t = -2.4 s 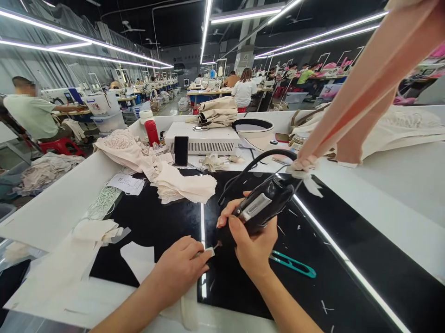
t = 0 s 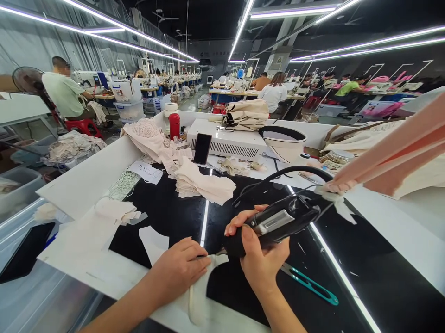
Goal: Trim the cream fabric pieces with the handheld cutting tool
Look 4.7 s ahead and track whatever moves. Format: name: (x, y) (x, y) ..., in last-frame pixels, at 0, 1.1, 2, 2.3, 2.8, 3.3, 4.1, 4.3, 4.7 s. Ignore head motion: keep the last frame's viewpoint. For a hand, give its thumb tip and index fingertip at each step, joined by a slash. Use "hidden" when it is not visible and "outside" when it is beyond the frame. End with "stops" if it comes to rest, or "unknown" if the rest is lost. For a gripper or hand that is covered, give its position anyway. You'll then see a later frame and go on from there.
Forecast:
black handheld electric cutting tool: (271, 225) (282, 236) (293, 243) (298, 251) (302, 265) (303, 268) (279, 236) (276, 232) (269, 227)
cream fabric piece: (182, 268) (184, 269) (185, 265) (185, 252) (188, 246) (186, 245) (189, 247) stops
left hand: (208, 265)/(213, 263) (206, 265)/(212, 263) (193, 269)/(204, 267) (184, 263)/(202, 261) (190, 257)/(206, 256) (215, 314)/(217, 266) (218, 319)/(219, 269) stops
right hand: (240, 219)/(256, 209) (249, 230)/(263, 219) (253, 232)/(273, 223) (254, 238)/(279, 230) (253, 251)/(279, 240) (251, 253)/(276, 242) (245, 228)/(265, 219) (240, 225)/(259, 215) (235, 219)/(254, 210)

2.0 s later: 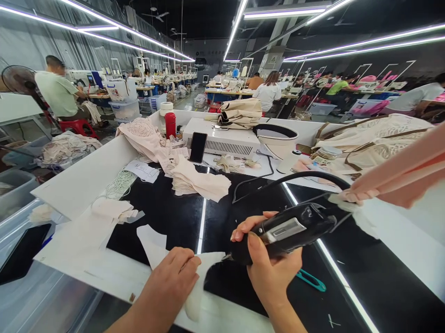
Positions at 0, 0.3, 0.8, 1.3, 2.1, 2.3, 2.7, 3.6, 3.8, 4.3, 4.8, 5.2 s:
black handheld electric cutting tool: (282, 233) (286, 240) (290, 253) (291, 256) (270, 227) (266, 224) (260, 219) (258, 221) (252, 219) (258, 216) (301, 255) (300, 250)
cream fabric piece: (182, 261) (182, 248) (185, 243) (183, 242) (186, 243) (187, 243) (187, 243) (188, 246) (189, 246) (192, 248) stops
left hand: (190, 263)/(201, 262) (182, 258)/(199, 256) (187, 253)/(202, 251) (212, 307)/(213, 260) (215, 311)/(215, 264) (214, 312)/(214, 265) (213, 312)/(214, 265) (206, 296)/(206, 264) (206, 298)/(206, 265) (183, 261)/(197, 258) (191, 263)/(197, 254) (195, 264)/(203, 263)
right hand: (245, 225)/(264, 216) (247, 231)/(269, 222) (245, 243)/(269, 232) (244, 244)/(267, 233) (238, 222)/(256, 212) (234, 218)/(251, 209) (228, 214)/(247, 205) (225, 218)/(243, 209) (220, 216)/(239, 206) (227, 213)/(244, 204) (259, 246)/(274, 232) (259, 241)/(275, 228)

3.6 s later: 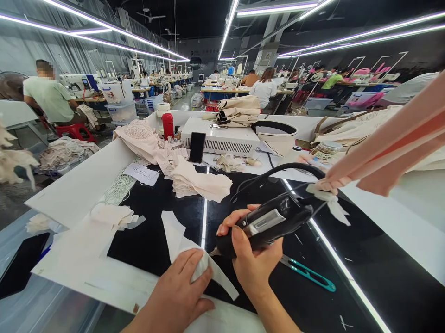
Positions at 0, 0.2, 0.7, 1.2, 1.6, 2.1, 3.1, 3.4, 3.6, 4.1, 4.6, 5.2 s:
black handheld electric cutting tool: (264, 224) (258, 221) (264, 218) (313, 260) (311, 253) (310, 257) (302, 243) (294, 240) (292, 236) (289, 238) (292, 244) (291, 236)
cream fabric piece: (192, 250) (192, 250) (196, 252) (195, 255) (195, 254) (191, 257) (192, 253) (191, 252) (192, 251) (193, 269) (196, 273) (195, 269)
left hand: (212, 302)/(211, 269) (212, 303)/(211, 269) (187, 266)/(202, 263) (196, 268)/(201, 257) (200, 269)/(207, 268) (218, 280)/(227, 280) (214, 280)/(222, 275) (211, 279)/(223, 274) (211, 281)/(223, 275) (224, 304)/(224, 279) (209, 276)/(211, 266) (213, 290)/(216, 269)
right hand: (229, 221)/(247, 211) (224, 219)/(243, 208) (231, 216)/(248, 206) (268, 252)/(282, 235) (267, 245)/(282, 231) (264, 248)/(281, 233) (258, 237)/(273, 222) (251, 231)/(267, 220) (251, 228)/(265, 217) (246, 231)/(261, 219) (250, 239)/(265, 224) (247, 230)/(263, 218)

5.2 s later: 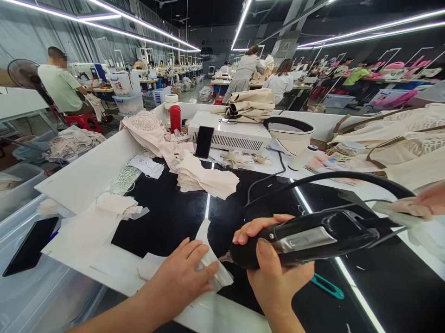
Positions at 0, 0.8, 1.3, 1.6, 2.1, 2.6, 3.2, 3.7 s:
black handheld electric cutting tool: (303, 240) (279, 227) (271, 224) (270, 224) (265, 223) (261, 214) (260, 205) (264, 203)
left hand: (212, 284)/(217, 264) (214, 281)/(218, 264) (201, 251)/(212, 248) (192, 241)/(209, 244) (195, 248)/(205, 248) stops
right hand: (254, 230)/(273, 219) (241, 219)/(259, 210) (235, 218)/(252, 212) (233, 219)/(250, 214) (228, 218)/(245, 214) (227, 210)/(243, 206) (226, 203)/(241, 201) (230, 201)/(248, 199)

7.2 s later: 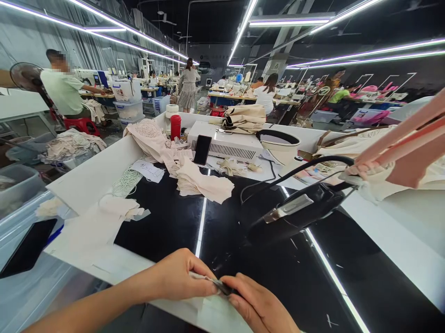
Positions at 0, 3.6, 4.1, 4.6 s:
cream fabric piece: (212, 298) hidden (185, 234) (198, 205)

